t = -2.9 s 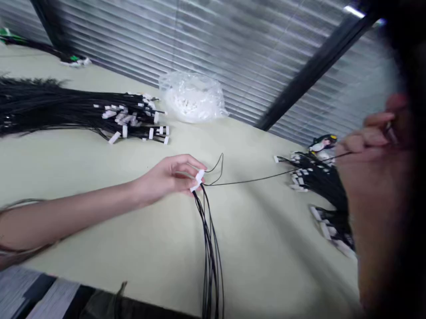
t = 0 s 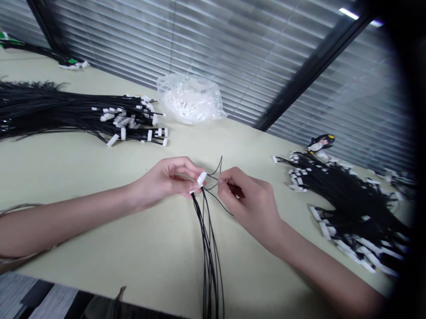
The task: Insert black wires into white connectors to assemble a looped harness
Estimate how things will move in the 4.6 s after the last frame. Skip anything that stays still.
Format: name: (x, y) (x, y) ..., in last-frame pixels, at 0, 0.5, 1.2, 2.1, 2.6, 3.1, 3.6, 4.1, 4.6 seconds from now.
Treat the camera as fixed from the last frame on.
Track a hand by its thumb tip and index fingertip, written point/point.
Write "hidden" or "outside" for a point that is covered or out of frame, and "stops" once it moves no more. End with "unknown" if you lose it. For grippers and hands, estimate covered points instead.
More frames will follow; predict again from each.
left hand: (202, 187)/(201, 179) (203, 189)/(208, 182) (198, 184)/(205, 172) (197, 183)/(201, 169) (196, 179)/(199, 166) (199, 178)/(201, 164) (198, 179)/(205, 174) (194, 183)/(211, 179) (200, 179)/(202, 174)
right hand: (224, 186)/(223, 185) (217, 191)/(218, 191) (220, 177)/(222, 158) (235, 158)/(237, 159) (226, 161)/(221, 161) (195, 197)/(196, 174) (195, 194)/(203, 183) (198, 192)/(204, 181) (197, 194)/(199, 182)

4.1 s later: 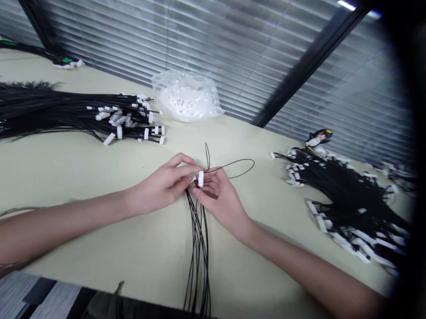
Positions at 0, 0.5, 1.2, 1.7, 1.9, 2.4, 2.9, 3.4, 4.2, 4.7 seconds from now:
left hand: (190, 180)/(207, 175) (196, 176)/(198, 171) (195, 177)/(199, 176) (197, 176)/(199, 171) (198, 177)/(201, 175) (195, 180)/(199, 175) (193, 182)/(200, 178) (196, 186)/(203, 186) (193, 176)/(199, 173) (194, 179)/(199, 175)
right hand: (194, 188)/(201, 177) (194, 190)/(196, 179) (196, 186)/(198, 177) (199, 185)/(202, 174) (199, 186)/(202, 173) (202, 185)/(204, 173) (209, 180)/(205, 177) (202, 180)/(202, 181) (202, 188)/(198, 191) (201, 189)/(201, 194)

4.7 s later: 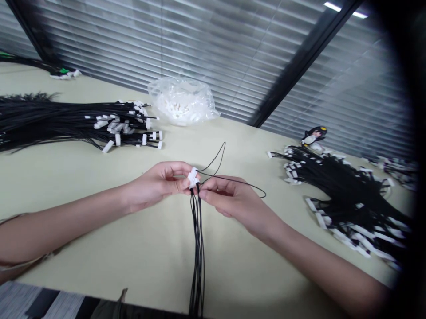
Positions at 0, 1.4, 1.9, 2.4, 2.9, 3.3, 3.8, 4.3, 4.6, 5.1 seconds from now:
black wire harness with white connectors: (196, 209) (197, 207) (196, 207) (196, 206) (196, 206) (196, 208) (197, 210) (198, 211) (193, 210) (186, 215)
left hand: (192, 183)/(198, 179) (191, 177)/(197, 164) (192, 179)/(197, 167) (193, 179)/(198, 167) (193, 180)/(199, 168) (194, 184)/(202, 172) (197, 190)/(204, 177) (197, 190)/(204, 176) (193, 188)/(202, 177) (187, 196)/(197, 182)

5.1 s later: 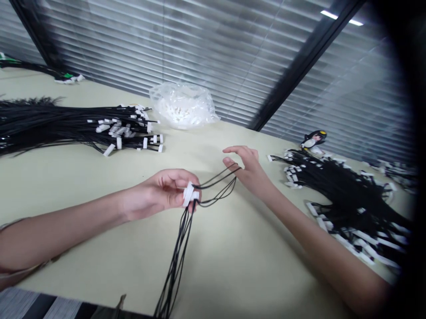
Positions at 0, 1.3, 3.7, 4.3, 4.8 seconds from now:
black wire harness with white connectors: (186, 220) (190, 207) (190, 208) (191, 211) (191, 213)
left hand: (187, 201)/(197, 187) (190, 181)/(197, 168) (190, 180)/(197, 168) (193, 185)/(200, 172) (193, 188)/(202, 175)
right hand: (225, 160)/(226, 152) (208, 211)/(206, 212) unknown

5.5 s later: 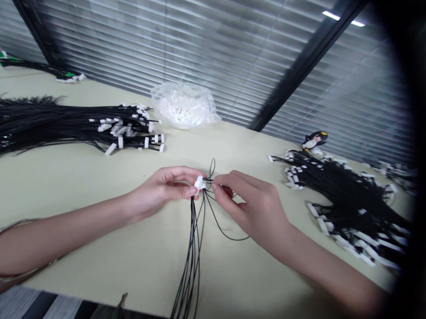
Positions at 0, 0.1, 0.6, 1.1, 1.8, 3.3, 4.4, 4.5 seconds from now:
black wire harness with white connectors: (194, 214) (194, 214) (195, 216) (194, 216) (193, 215) (189, 203) stops
left hand: (196, 190)/(205, 178) (197, 190)/(206, 178) (198, 192)/(206, 179) (200, 193)/(208, 177) (201, 190)/(204, 179) (189, 177)/(192, 167) stops
right hand: (219, 190)/(216, 188) (220, 189)/(216, 188) (219, 189)/(217, 190) (218, 192)/(216, 192) (215, 183)/(220, 167) (231, 162)/(239, 140) (199, 194)/(191, 196) (198, 194)/(190, 195)

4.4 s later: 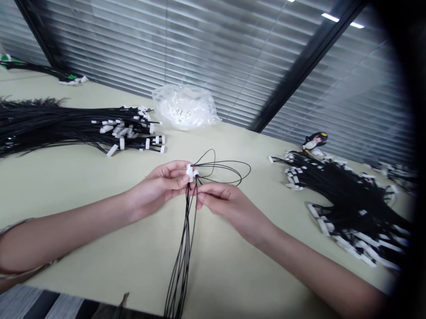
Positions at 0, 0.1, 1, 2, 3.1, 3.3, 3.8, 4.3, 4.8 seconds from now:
black wire harness with white connectors: (189, 205) (190, 206) (187, 203) (189, 203) (192, 210) (192, 210) (192, 212) (192, 215) (194, 208)
left hand: (190, 179)/(194, 168) (191, 180)/(195, 169) (189, 176)/(192, 164) (188, 177)/(191, 167) (195, 185)/(200, 174) (195, 184)/(199, 174) (197, 189)/(198, 178) (198, 191)/(201, 182) (197, 187)/(202, 178)
right hand: (200, 194)/(192, 197) (199, 194)/(191, 196) (228, 174)/(217, 166) (344, 130)/(320, 108) (224, 181)/(220, 177) (224, 181)/(219, 179) (216, 185)/(214, 182) (214, 190)/(211, 188) (211, 185)/(208, 174)

